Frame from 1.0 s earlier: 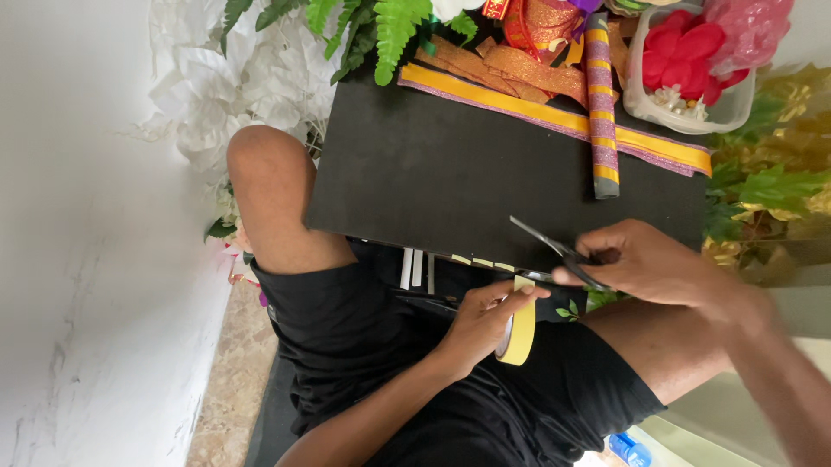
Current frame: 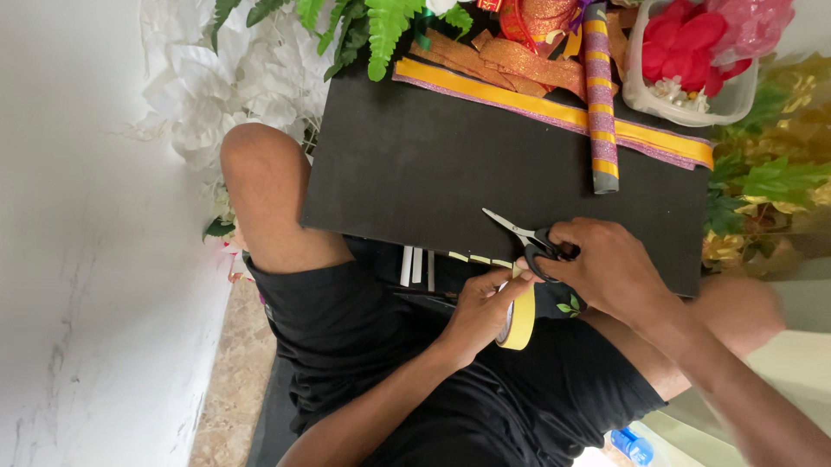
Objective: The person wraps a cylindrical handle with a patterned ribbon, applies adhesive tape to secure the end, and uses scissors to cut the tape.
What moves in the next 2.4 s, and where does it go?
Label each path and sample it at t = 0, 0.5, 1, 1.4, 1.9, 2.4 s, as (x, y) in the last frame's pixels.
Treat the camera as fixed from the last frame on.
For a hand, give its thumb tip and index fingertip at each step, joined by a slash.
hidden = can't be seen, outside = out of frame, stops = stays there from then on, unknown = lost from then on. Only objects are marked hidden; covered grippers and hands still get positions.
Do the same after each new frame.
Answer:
black-handled scissors: (530, 237) (525, 235) (569, 269) (574, 290) (565, 289) (564, 287)
right hand: (537, 257)/(556, 256) (536, 258)/(550, 245) (563, 293)/(617, 299) (572, 312)/(631, 320) (562, 305)/(609, 318) (563, 304)/(608, 319)

